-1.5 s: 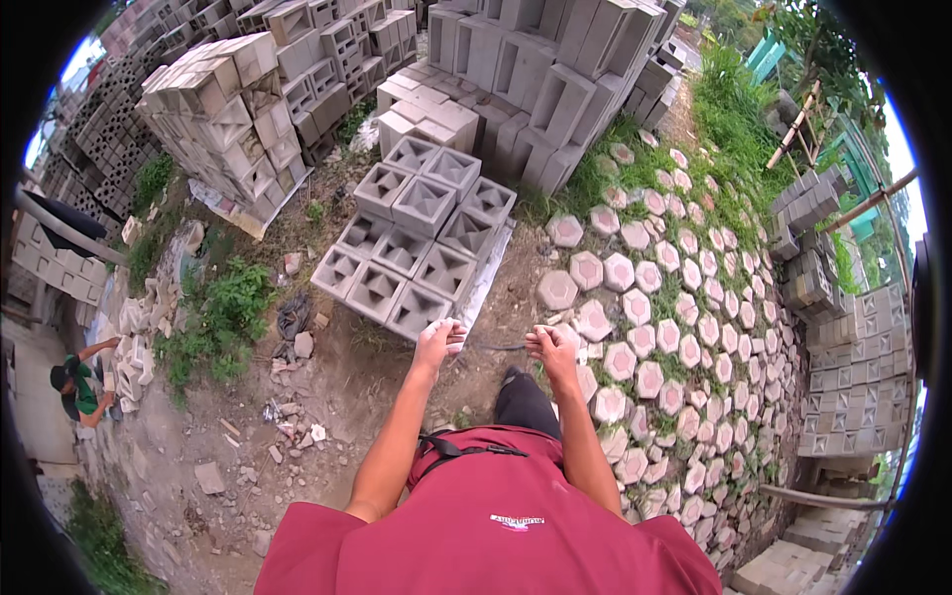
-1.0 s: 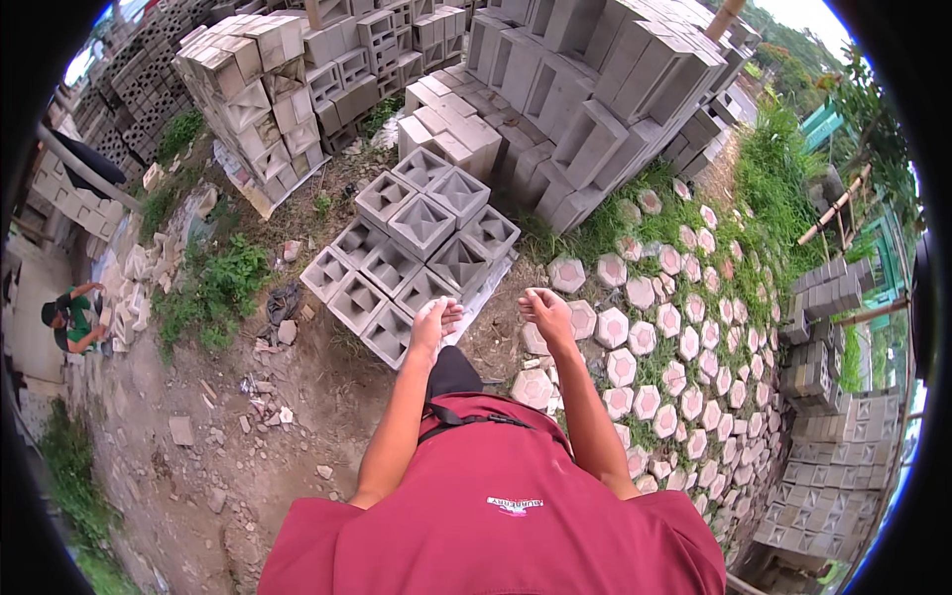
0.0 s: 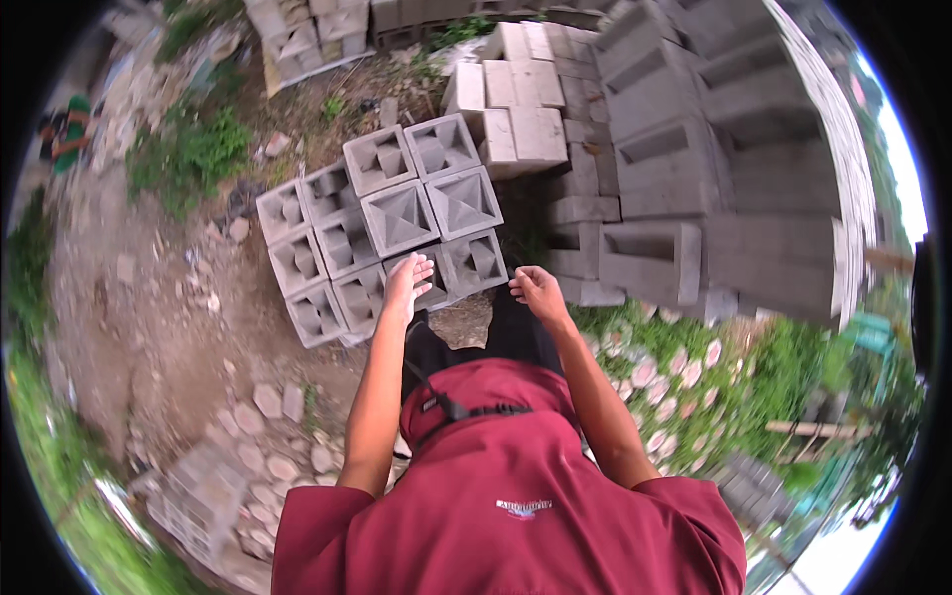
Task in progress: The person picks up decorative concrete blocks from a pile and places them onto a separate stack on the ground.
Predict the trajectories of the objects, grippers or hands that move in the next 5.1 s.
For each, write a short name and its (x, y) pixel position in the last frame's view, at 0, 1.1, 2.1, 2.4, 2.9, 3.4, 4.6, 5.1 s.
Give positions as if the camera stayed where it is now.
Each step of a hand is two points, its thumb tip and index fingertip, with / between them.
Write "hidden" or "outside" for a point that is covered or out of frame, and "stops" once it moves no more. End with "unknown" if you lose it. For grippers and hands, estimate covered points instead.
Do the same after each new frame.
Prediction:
gray concrete block with triangular pattern: (464, 202) (478, 213) (399, 372) (362, 449) (263, 512) (186, 522) (114, 490) (129, 488)
left hand: (414, 257)/(425, 260) (471, 246)/(467, 253) (358, 427)/(367, 398) (352, 503)/(351, 475) (286, 557)/(274, 538) (209, 554)/(200, 534) (129, 512)/(124, 502) (139, 513)/(140, 502)
right hand: (520, 274)/(517, 276) (510, 219)/(508, 205) (423, 308)/(412, 326) (361, 386)/(366, 398) (232, 462)/(244, 467) (157, 489)/(165, 490) (96, 469)/(103, 473) (120, 480)/(129, 483)

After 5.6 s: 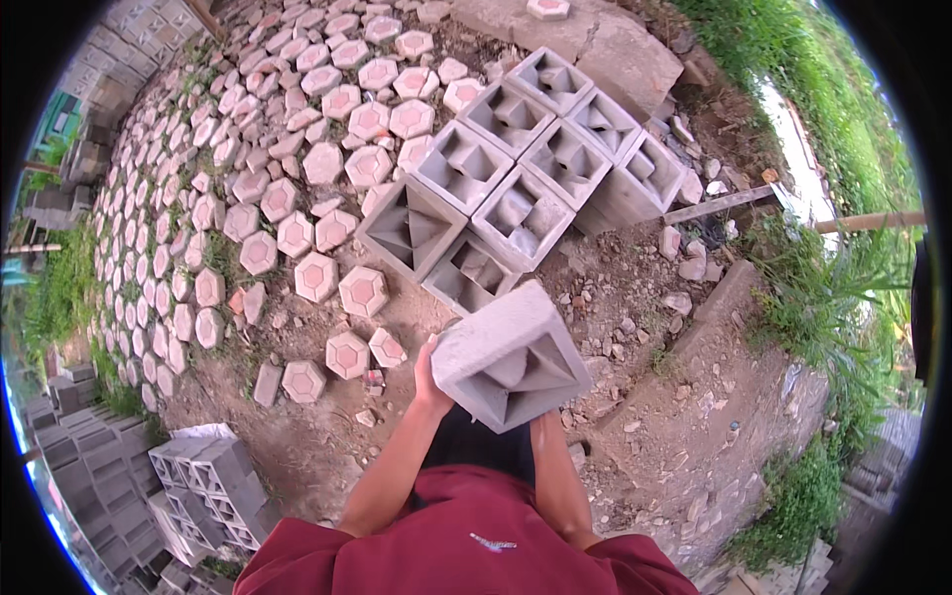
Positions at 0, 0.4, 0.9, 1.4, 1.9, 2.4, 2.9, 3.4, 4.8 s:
gray concrete block with triangular pattern: (510, 361) (483, 319) (479, 296) (476, 286) (465, 284) stops
left hand: (429, 337)/(462, 329) (420, 314)/(435, 303) (417, 292)/(433, 286) (411, 285)/(427, 275) (411, 317)/(430, 306) (354, 463)/(363, 441) (341, 566)/(339, 556) (309, 561)/(306, 552) (124, 494)/(125, 486)
right hand: (551, 353)/(530, 341) (533, 323)/(519, 313) (527, 303)/(509, 292) (525, 289)/(511, 284) (526, 290)/(513, 297) (456, 297)/(451, 310) (309, 497)/(316, 501) (255, 518)/(264, 520) (103, 452)/(108, 456)

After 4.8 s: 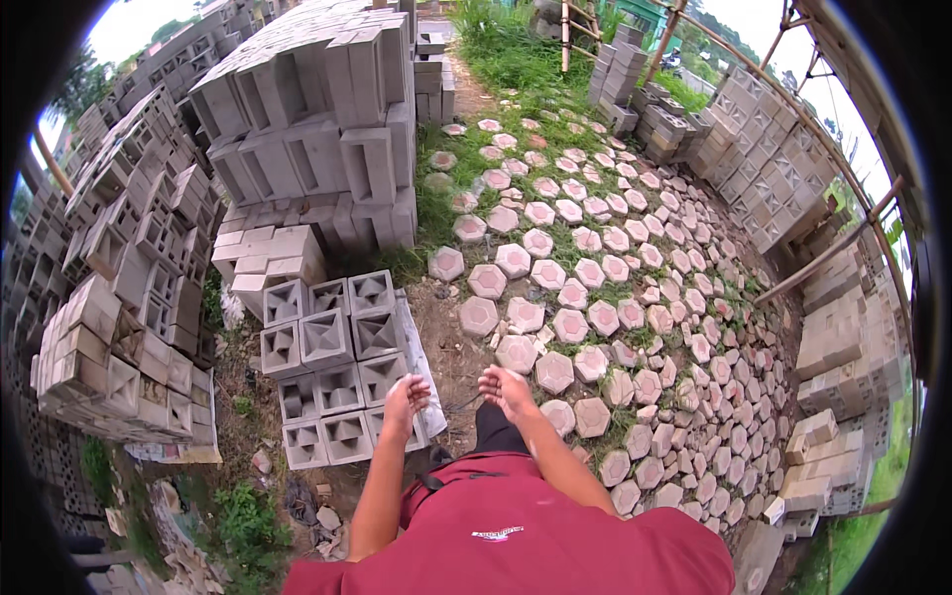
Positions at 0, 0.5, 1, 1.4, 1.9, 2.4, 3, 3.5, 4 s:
gray concrete block with triangular pattern: (324, 338) (324, 338) (324, 338) (324, 338) (324, 338) (327, 333) (359, 307) (470, 390) (565, 457)
left hand: (407, 376)/(422, 379) (403, 300)/(413, 299) (364, 348)/(370, 343) (336, 338)/(344, 336) (326, 368)/(333, 375) (345, 377)/(354, 374) (383, 346)/(364, 329) (536, 422)/(501, 419) (630, 448)/(599, 458)
right hand: (495, 365)/(486, 371) (465, 238)/(461, 248) (387, 269)/(390, 280) (346, 273)/(352, 281) (327, 345)/(319, 340) (339, 337)/(323, 335) (309, 241)/(288, 248) (404, 365)/(418, 391) (494, 470)/(515, 473)

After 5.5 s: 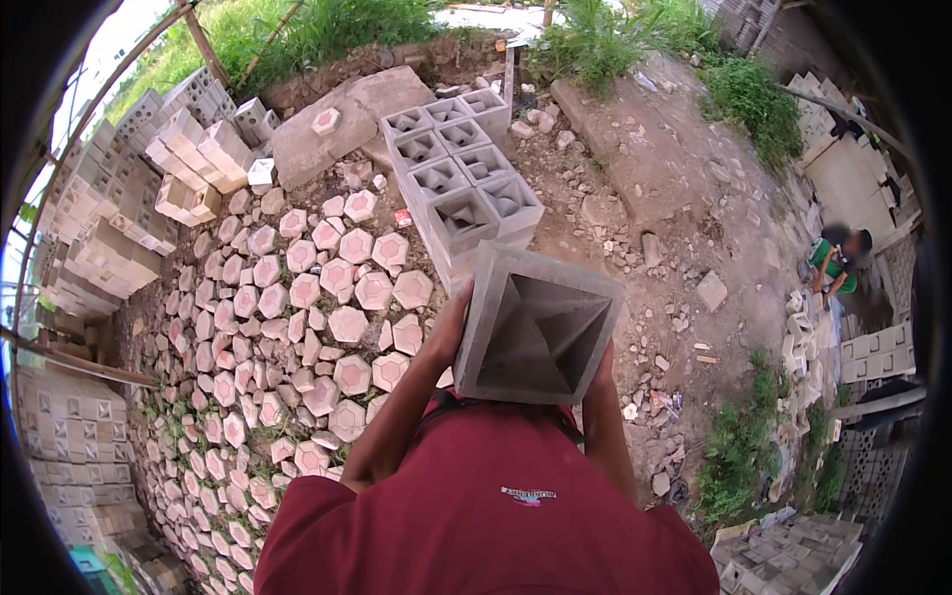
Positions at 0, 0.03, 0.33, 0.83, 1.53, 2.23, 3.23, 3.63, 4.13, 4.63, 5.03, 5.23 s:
gray concrete block with triangular pattern: (537, 326) (536, 315) (505, 228) (456, 184) (463, 205) stops
left hand: (471, 283)/(489, 281) (467, 274)/(487, 272) (433, 205)/(461, 210) (407, 183)/(427, 186) (425, 216)/(440, 216) (428, 224)/(444, 229) (432, 235)/(444, 240) (430, 218)/(445, 225) (413, 196)/(423, 206) (439, 162)/(457, 170) (507, 194)/(514, 213) (542, 268)/(541, 287)
right hand: (605, 320)/(576, 307) (603, 310)/(574, 297) (565, 218)/(542, 219) (510, 162)/(492, 181) (499, 186)/(485, 204) (494, 186)/(494, 206) (493, 191)/(490, 204) (494, 197)/(492, 210) (506, 187)/(503, 203) (515, 182)/(503, 186) (569, 266)/(560, 262) (564, 355)/(558, 347)

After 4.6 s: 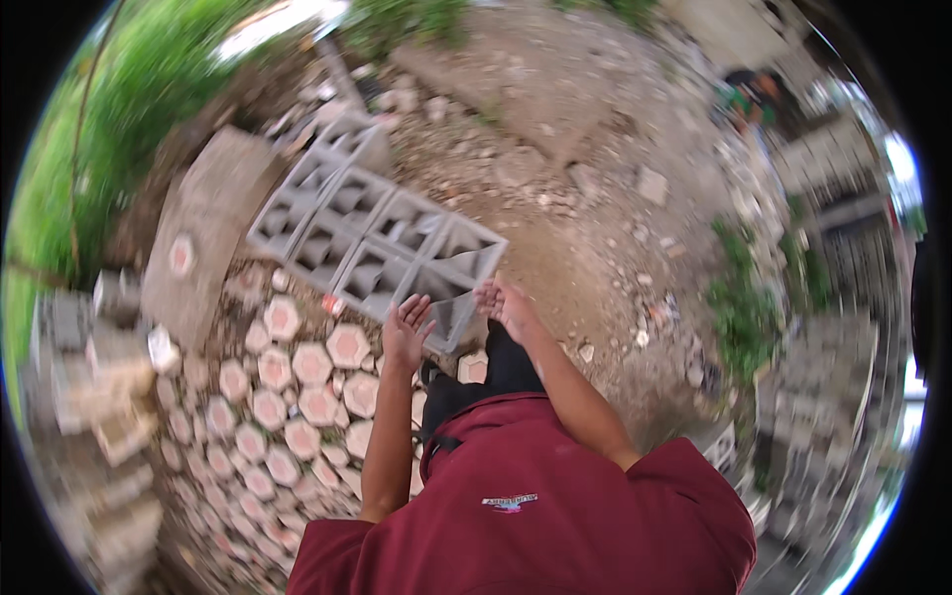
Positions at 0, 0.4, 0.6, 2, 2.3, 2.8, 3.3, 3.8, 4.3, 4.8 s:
left hand: (393, 304)/(418, 296) (511, 308)/(526, 318) (589, 362)/(589, 372) (751, 460)/(744, 464) (780, 449)/(773, 453) (806, 433)/(800, 436) (799, 475)/(793, 477) (793, 493)/(790, 492) (791, 510)/(788, 510) (779, 508)/(777, 505)
right hand: (501, 277)/(486, 284) (616, 350)/(599, 344) (648, 427)/(635, 419) (738, 493)/(732, 490) (764, 487)/(760, 484) (792, 470)/(789, 467) (774, 499)/(771, 496) (784, 499)/(781, 497) (777, 494)/(774, 491) (771, 496)/(769, 493)

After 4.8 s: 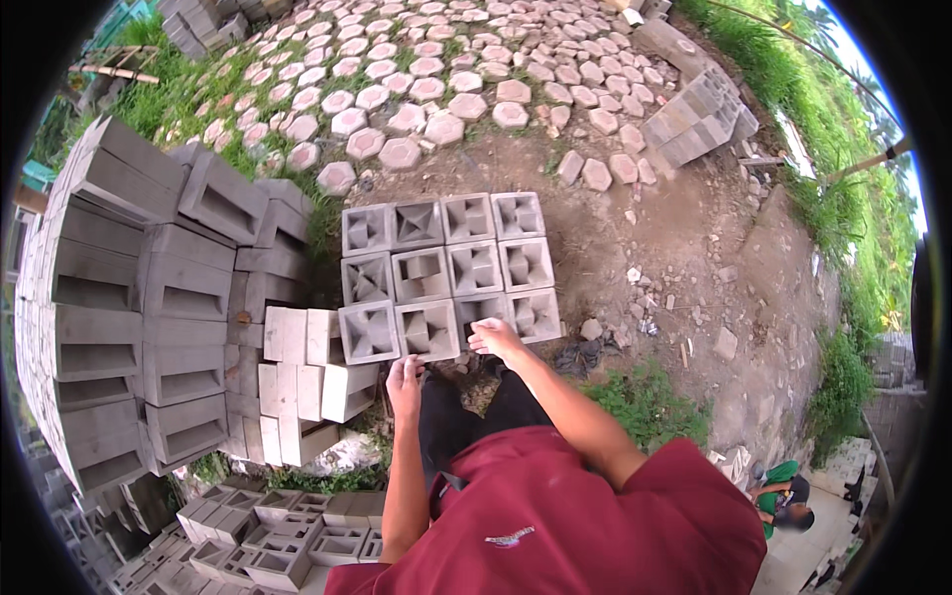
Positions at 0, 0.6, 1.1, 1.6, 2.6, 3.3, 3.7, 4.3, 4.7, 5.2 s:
beige-gray concrete block with stepped pattern: (428, 330) (422, 332) (429, 332) (469, 355) (643, 411) (725, 322) (743, 251) (758, 196) (764, 171) (756, 134)
left hand: (410, 359)/(417, 358) (404, 357)/(407, 365) (414, 358)/(413, 360) (410, 336)/(432, 343) (641, 364)/(643, 379) (731, 270)/(729, 289) (747, 204)/(739, 221) (755, 166)/(756, 176) (758, 147)/(758, 155) (747, 112)/(748, 119)
right hand: (473, 325)/(473, 329) (454, 345)/(470, 327) (449, 335)/(456, 320) (499, 372)/(510, 361) (683, 433)/(662, 415) (755, 349)/(735, 330) (770, 280)/(756, 265) (783, 206)/(772, 199) (784, 172)/(775, 168) (774, 131)/(765, 130)

